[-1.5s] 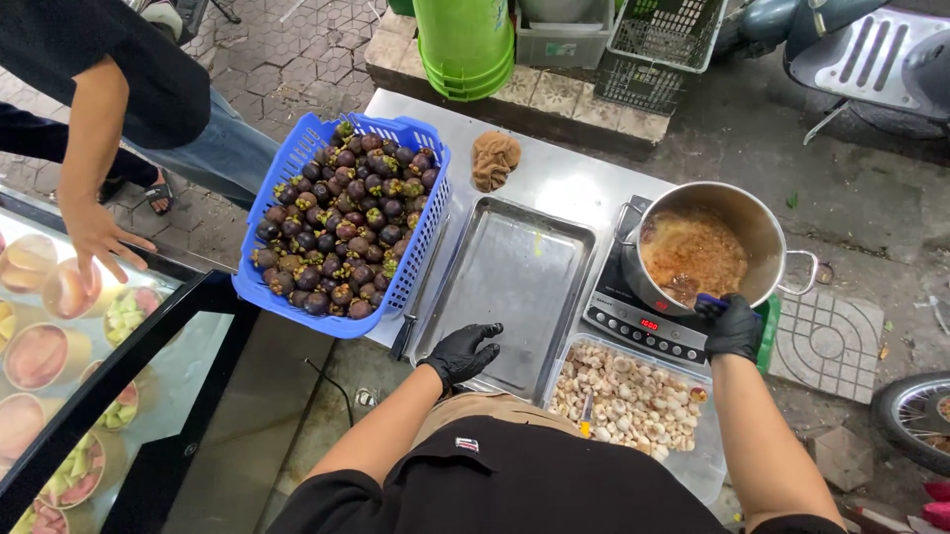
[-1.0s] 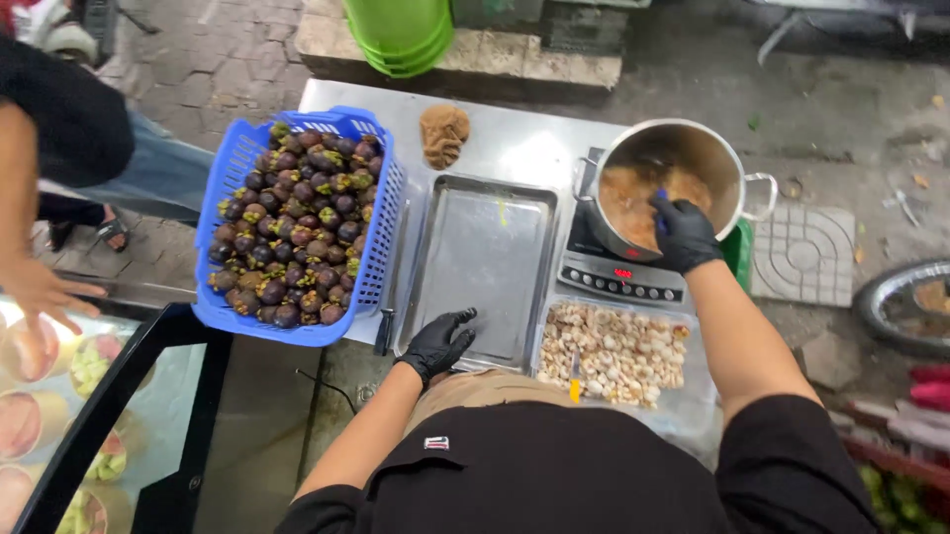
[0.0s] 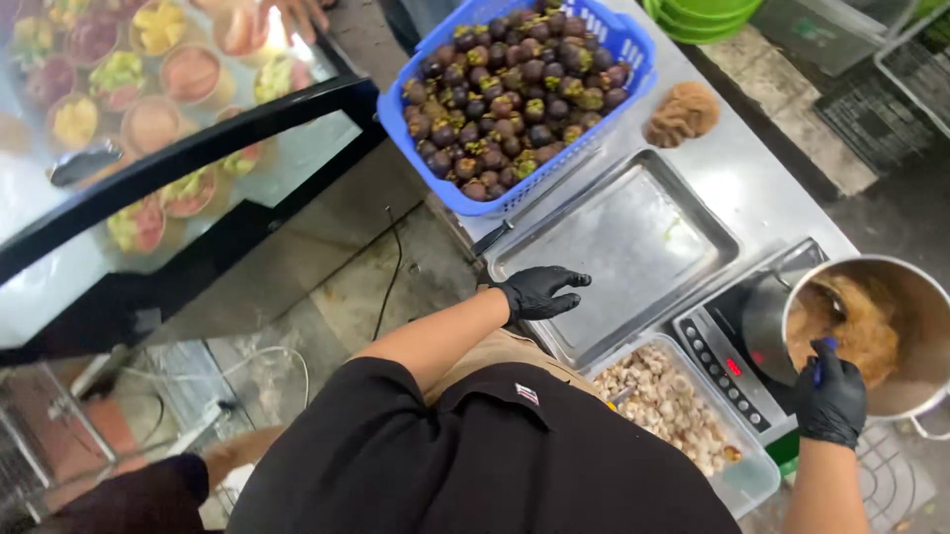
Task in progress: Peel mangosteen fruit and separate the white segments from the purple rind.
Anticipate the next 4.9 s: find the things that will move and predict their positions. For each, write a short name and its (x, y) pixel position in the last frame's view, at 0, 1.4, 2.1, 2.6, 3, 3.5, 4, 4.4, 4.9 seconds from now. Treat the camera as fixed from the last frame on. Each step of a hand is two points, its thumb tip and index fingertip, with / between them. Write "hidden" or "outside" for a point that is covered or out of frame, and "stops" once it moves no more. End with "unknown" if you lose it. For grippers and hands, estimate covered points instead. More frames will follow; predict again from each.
left hand: (574, 300)/(586, 279) (514, 325)/(521, 325) (495, 294)/(509, 294) (493, 305)/(508, 305) (507, 320)/(528, 324) (520, 309)/(537, 316) (524, 313)/(542, 320) (510, 299)/(530, 303) (482, 191)/(503, 183)
right hand: (810, 361)/(815, 351) (580, 294)/(619, 275) (517, 360)/(556, 363) (513, 387)/(557, 398) outside outside/(415, 522) (499, 476)/(518, 462) (519, 372)/(562, 373) (692, 435)/(716, 436)

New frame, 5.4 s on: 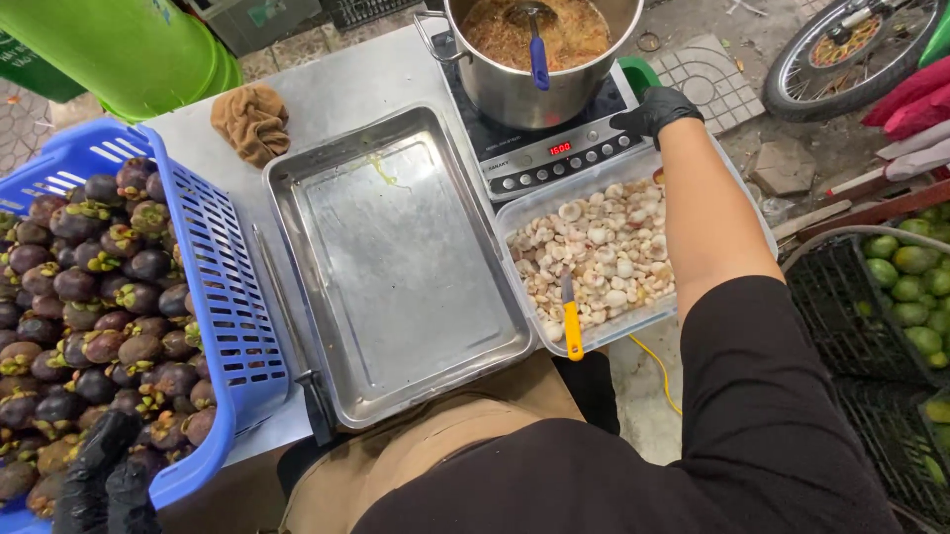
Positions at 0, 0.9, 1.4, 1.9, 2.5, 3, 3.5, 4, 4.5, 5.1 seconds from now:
left hand: (111, 473)/(107, 440) (387, 390)/(357, 345) (366, 383)/(337, 351) (365, 392)/(335, 349) (361, 370)/(334, 340) (365, 370)/(334, 336) (363, 384)/(331, 348) (361, 416)/(317, 378) (344, 441)/(301, 399) (320, 464)/(285, 414)
right hand: (614, 127)/(638, 114) (602, 145)/(630, 148) (600, 150)/(630, 147) (598, 150)/(630, 141) (569, 147)/(613, 113) (530, 168)/(557, 160) (551, 145)/(576, 142) (573, 273)/(575, 239) (553, 134)/(551, 138) (576, 165)/(588, 163)

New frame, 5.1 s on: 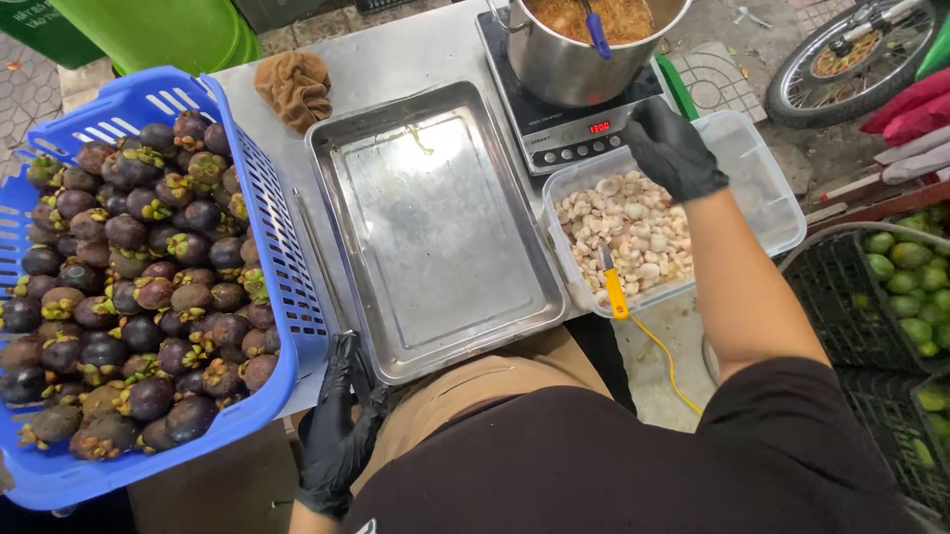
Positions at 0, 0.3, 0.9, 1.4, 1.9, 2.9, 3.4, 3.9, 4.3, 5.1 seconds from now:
paring knife with yellow handle: (612, 277) (614, 286) (706, 272) (664, 227) (661, 218) (737, 255) (735, 222) (618, 293) (635, 287) (556, 309)
left hand: (382, 389)/(348, 341) (371, 393)/(344, 335) (354, 410)/(323, 352) (362, 418)/(335, 364) (362, 409)/(330, 355) (273, 422)/(226, 376) (145, 332)/(120, 299) (283, 289)/(266, 245) (110, 289)/(78, 278) (12, 341)/(69, 319)
right hand: (623, 122)/(632, 123) (599, 275)/(606, 239) (734, 290)/(704, 264) (657, 244)/(638, 235) (673, 228)/(657, 216) (748, 275)/(739, 248) (729, 252)/(734, 218) (620, 322)/(622, 263) (634, 308)/(637, 257) (564, 308)/(544, 281)

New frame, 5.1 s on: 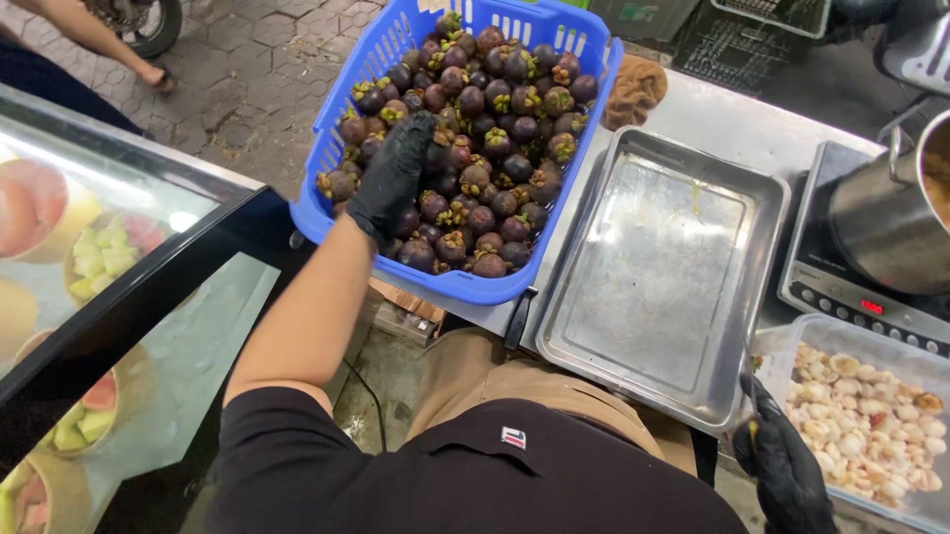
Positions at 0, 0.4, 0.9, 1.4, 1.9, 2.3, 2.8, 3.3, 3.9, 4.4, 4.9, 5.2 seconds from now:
paring knife with yellow handle: (753, 420) (724, 347) (684, 325) (678, 315) (676, 300) (677, 315) (718, 342) (718, 354) (928, 469) (921, 484) stops
dark purple mangosteen: (429, 141) (646, 240) (660, 281) (664, 289) (669, 292) (674, 301) (660, 293) (675, 295) (868, 394) (864, 389) (869, 390) (861, 381)
red mangosteen rind cap: hidden hidden hidden hidden hidden hidden (673, 290) (599, 317) stops
left hand: (424, 121)/(441, 132) (654, 226)/(667, 213) (637, 263)/(667, 250) (687, 316)/(674, 264) (692, 309)/(684, 272) (687, 322)/(688, 282) (659, 278)/(673, 259) (676, 257)/(699, 288) (891, 378)/(894, 395) (882, 373)/(894, 382) (886, 371)/(899, 385) (879, 363)/(896, 372)
right hand: (766, 425)/(751, 388) (739, 354)/(711, 302) (698, 325)/(694, 267) (684, 319)/(680, 277) (680, 318)/(685, 283) (687, 331)/(693, 291) (741, 322)/(710, 352) (715, 364)/(717, 338) (915, 504)/(934, 465) (910, 495)/(928, 475) (906, 493)/(929, 474) (901, 502)/(926, 484)

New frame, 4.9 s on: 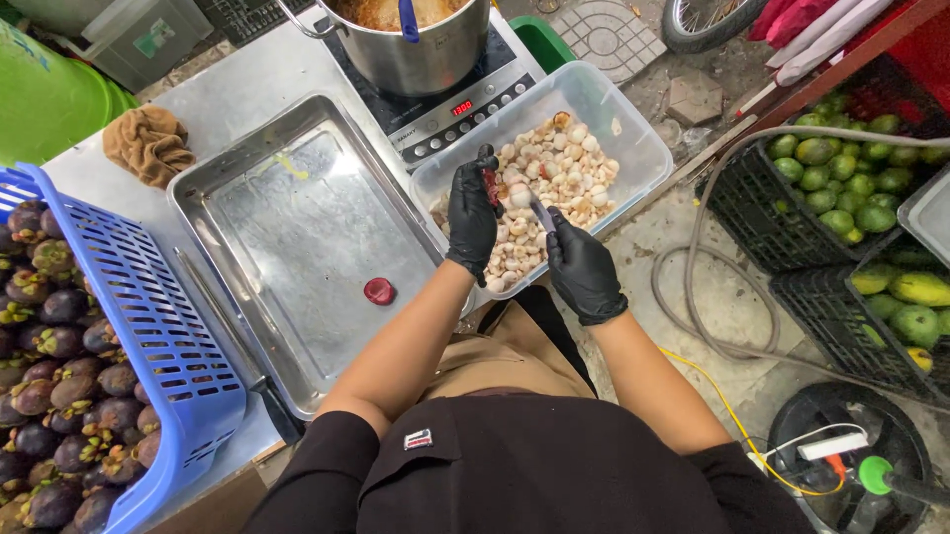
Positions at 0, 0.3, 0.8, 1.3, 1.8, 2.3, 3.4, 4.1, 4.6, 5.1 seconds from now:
paring knife with yellow handle: (548, 224) (552, 223) (558, 266) (396, 309) (408, 341) (343, 340) (270, 340) (326, 300) (365, 295) (494, 249)
dark purple mangosteen: (490, 187) (476, 190) (356, 284) (331, 295) stops
dark purple mangosteen: hidden hidden hidden hidden hidden outside (233, 339) (235, 327) (302, 290) (453, 222)
red mangosteen rind cap: hidden hidden hidden hidden hidden hidden hidden (296, 280) (384, 313) (384, 313)
left hand: (471, 173)/(492, 168) (457, 176)/(477, 166) (369, 302)/(368, 292) outside outside outside (251, 334)/(229, 304) (166, 337)/(243, 298) (239, 275)/(310, 277) (432, 200)/(459, 209)
right hand: (549, 239)/(549, 210) (558, 245)/(558, 214) (550, 288)/(558, 236) (392, 334)/(378, 271) (401, 364)/(395, 300) (352, 367)/(328, 330) (264, 346)/(243, 309) (311, 278)/(312, 308) (375, 314)/(360, 295) (518, 268)/(496, 242)

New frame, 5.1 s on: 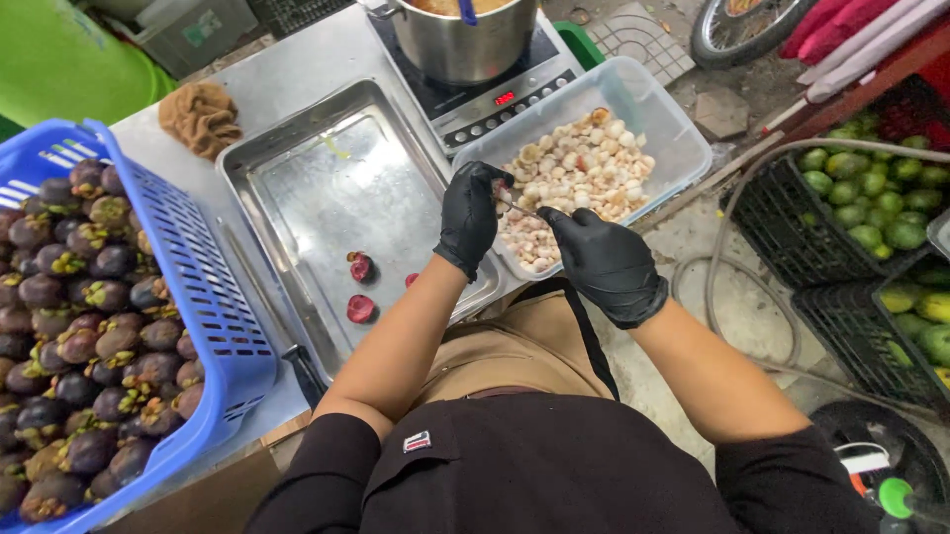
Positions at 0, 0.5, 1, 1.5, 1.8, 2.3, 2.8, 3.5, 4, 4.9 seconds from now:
paring knife with yellow handle: (540, 218) (579, 203) (580, 205) (581, 208) (576, 212) (595, 205) (614, 212) (615, 161) (610, 231) (385, 348)
dark purple mangosteen: (361, 267) (361, 267) (361, 267) (361, 267) (361, 267) (361, 267) (361, 267) (373, 267) (347, 238) (347, 238)
dark purple mangosteen: (499, 193) (518, 172) (525, 176) (529, 172) (525, 173) (525, 174) (494, 176) (407, 233) (348, 272) (348, 272)
red mangosteen rind cap: (413, 280) (413, 280) (413, 280) (413, 280) (413, 280) (413, 280) (413, 280) (418, 292) (373, 262) (373, 262)
left hand: (483, 167)/(504, 182) (503, 162)/(519, 158) (506, 163)/(525, 161) (516, 160)/(531, 156) (513, 159)/(526, 160) (512, 159)/(525, 161) (465, 153)/(498, 154) (436, 293)/(392, 243) (276, 219)/(241, 188) (62, 493)/(6, 479)
right hand: (563, 238)/(543, 212) (586, 224)/(581, 195) (589, 224)/(582, 197) (586, 229)/(578, 199) (591, 234)/(583, 204) (603, 219)/(600, 194) (619, 225)/(622, 190) (622, 171)/(610, 159) (623, 247)/(620, 224) (393, 369)/(364, 336)

